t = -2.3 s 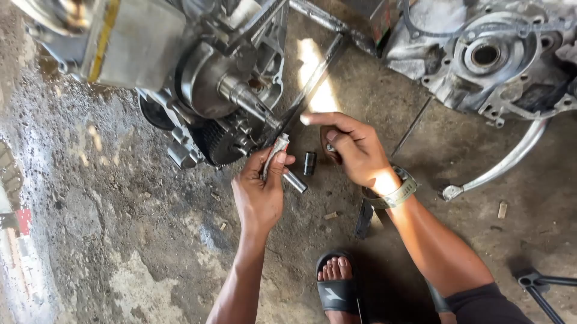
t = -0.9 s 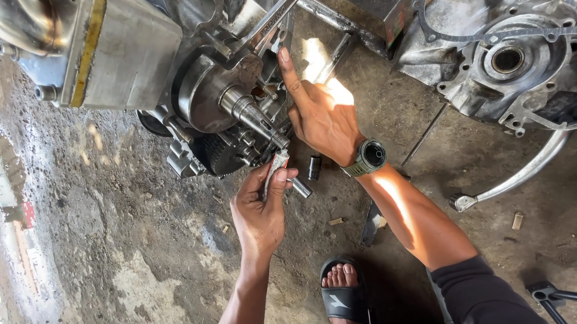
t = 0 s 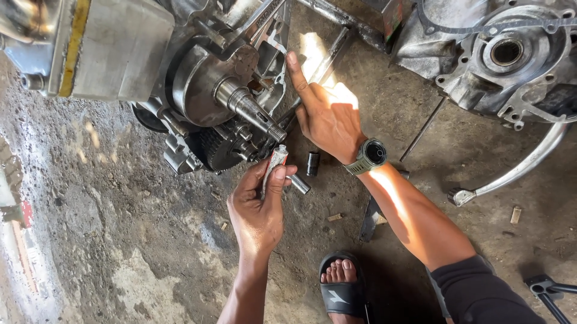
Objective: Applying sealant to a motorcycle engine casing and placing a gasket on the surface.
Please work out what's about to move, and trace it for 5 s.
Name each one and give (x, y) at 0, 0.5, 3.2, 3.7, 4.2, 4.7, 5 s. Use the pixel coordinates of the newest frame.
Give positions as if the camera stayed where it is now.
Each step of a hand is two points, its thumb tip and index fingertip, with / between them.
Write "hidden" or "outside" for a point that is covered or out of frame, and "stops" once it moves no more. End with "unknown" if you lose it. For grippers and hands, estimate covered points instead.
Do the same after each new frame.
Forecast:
small silver and red sealant tube: (274, 165) (275, 164) (291, 27) (274, 22) (278, 24) (280, 15) (281, 12)
left hand: (279, 169)/(280, 157) (280, 169)/(278, 155) (288, 30)/(261, 28) (252, 33)/(251, 19) (244, 20)/(237, 28) (276, 29)/(247, 15) (260, 17)/(249, 9)
right hand: (303, 102)/(296, 62) (300, 97)/(293, 56) outside (351, 21)/(308, 4) (334, 52)/(296, 21) (325, 70)/(303, 17) (299, 98)/(284, 43)

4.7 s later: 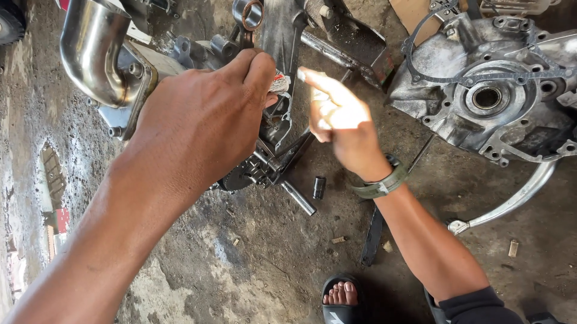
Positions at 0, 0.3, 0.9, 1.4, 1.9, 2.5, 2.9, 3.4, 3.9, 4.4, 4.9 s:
small silver and red sealant tube: (278, 83) (278, 81) (279, 81) (279, 82) (278, 81) (284, 81) (282, 80) (282, 82) (282, 82) (300, 74) (316, 79)
left hand: (274, 93)/(254, 82) (262, 86)/(255, 78) (272, 92)/(252, 88) (274, 95)/(255, 79) (276, 94)/(257, 75) (281, 93)/(260, 74) (266, 89)/(258, 71) (268, 92)/(267, 44) (252, 88)/(265, 56) (269, 72)/(276, 61) (291, 89)/(283, 78)
right hand: (318, 115)/(302, 75) (301, 133)/(288, 91) (291, 136)/(276, 98) (291, 131)/(277, 96) (299, 125)/(293, 88) (299, 130)/(292, 90) (296, 127)/(292, 89) (288, 135)/(271, 107) (297, 132)/(290, 97) (299, 142)/(287, 102) (301, 149)/(290, 115)

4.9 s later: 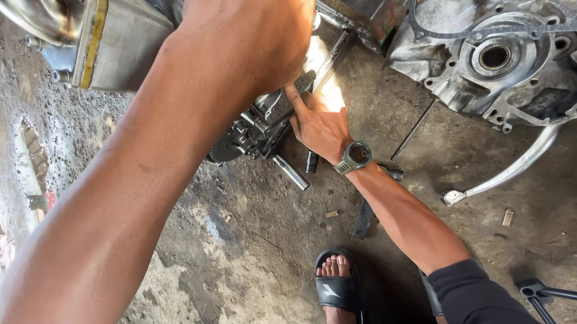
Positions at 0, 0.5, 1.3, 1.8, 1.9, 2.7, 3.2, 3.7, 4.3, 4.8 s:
small silver and red sealant tube: (316, 21) (276, 112) (231, 212) (244, 211) (243, 212) (232, 217) (214, 216) (204, 218) (194, 221) (191, 221)
left hand: (286, 34)/(276, 19) (332, 73)/(300, 59) (233, 220)/(238, 203) (245, 217)/(249, 207) (242, 218)/(247, 208) (232, 223)/(237, 210) (215, 223)/(221, 214) (202, 224)/(211, 215) (191, 229)/(201, 217) (188, 229)/(198, 218)
right hand: (296, 119)/(284, 81) (291, 122)/(293, 117) (302, 118)/(296, 87) (293, 132)/(283, 101) (293, 135)/(281, 105) (286, 145)/(273, 119) (278, 160)/(264, 137) (269, 176)/(251, 158) (251, 184)/(227, 167) (242, 181)/(219, 163)

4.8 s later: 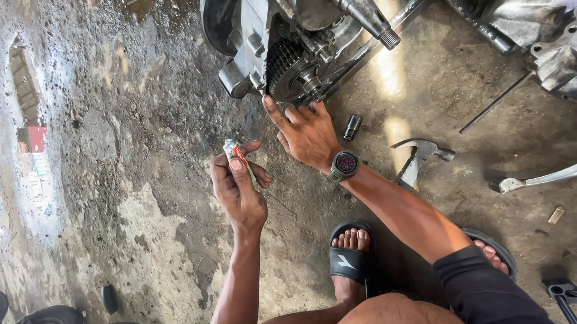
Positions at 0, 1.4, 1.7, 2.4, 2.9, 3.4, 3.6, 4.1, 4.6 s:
small silver and red sealant tube: (236, 156) (226, 153) (230, 153) (225, 153) (228, 152) (251, 149) (253, 144) (236, 141) (235, 143)
left hand: (233, 163)/(243, 154) (223, 162)/(235, 152) (226, 161)/(237, 151) (225, 161)/(233, 155) (228, 161)/(235, 153) (258, 151)/(257, 141) (257, 151)/(257, 139) (243, 146)/(245, 137) (242, 147)/(246, 137)
right hand: (281, 129)/(266, 101) (273, 121)/(269, 78) (275, 119)/(276, 70) (273, 101)/(281, 43) (272, 102)/(282, 42) (304, 127)/(271, 111) (303, 129)/(272, 119) (295, 98)/(293, 37) (284, 95)/(290, 26)

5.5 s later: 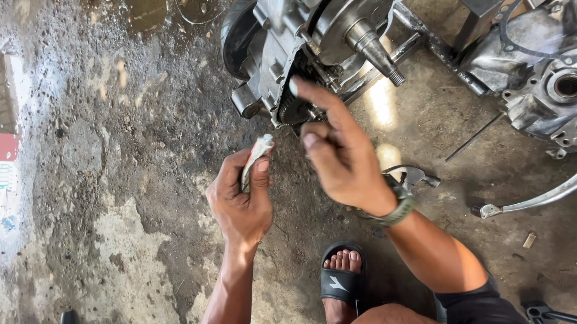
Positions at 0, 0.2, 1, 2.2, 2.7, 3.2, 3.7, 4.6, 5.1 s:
small silver and red sealant tube: (256, 156) (271, 153) (263, 144) (257, 146) (258, 146) (256, 146) (269, 145) (264, 141) (271, 140)
small white tube cap: hidden (337, 164) (349, 160) hidden hidden hidden (344, 167) (441, 99) hidden
left hand: (263, 163)/(260, 151) (278, 159)/(273, 146) (269, 151)/(267, 144) (264, 153)/(260, 145) (264, 152)/(260, 144) (264, 154)/(259, 147) (276, 154)/(270, 142) (272, 150)/(268, 143) (279, 148)/(276, 142)
right hand: (307, 138)/(300, 96) (332, 140)/(306, 114) (348, 135)/(327, 79) (308, 83)/outside (317, 76)/outside (290, 95)/(316, 23) (341, 142)/(317, 104) (468, 63)/(451, 19) (419, 18)/outside

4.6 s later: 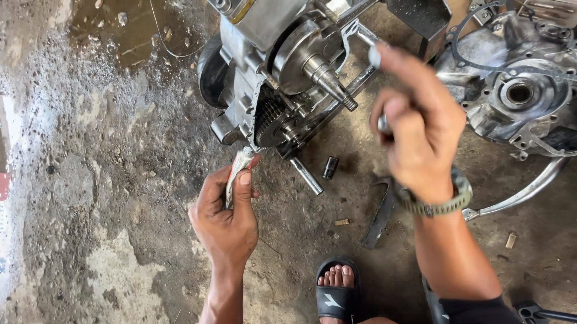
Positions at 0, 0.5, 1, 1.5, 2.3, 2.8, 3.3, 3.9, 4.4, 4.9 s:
left hand: (245, 177)/(242, 171) (251, 175)/(249, 170) (253, 175)/(250, 165) (255, 176)/(251, 167) (255, 175)/(250, 165) (254, 175)/(251, 166) (254, 175)/(252, 166) (254, 177)/(252, 168) stops
right hand: (400, 93)/(380, 57) (368, 50)/outside (354, 50)/outside (359, 35)/outside (361, 37)/outside (357, 26)/outside unknown

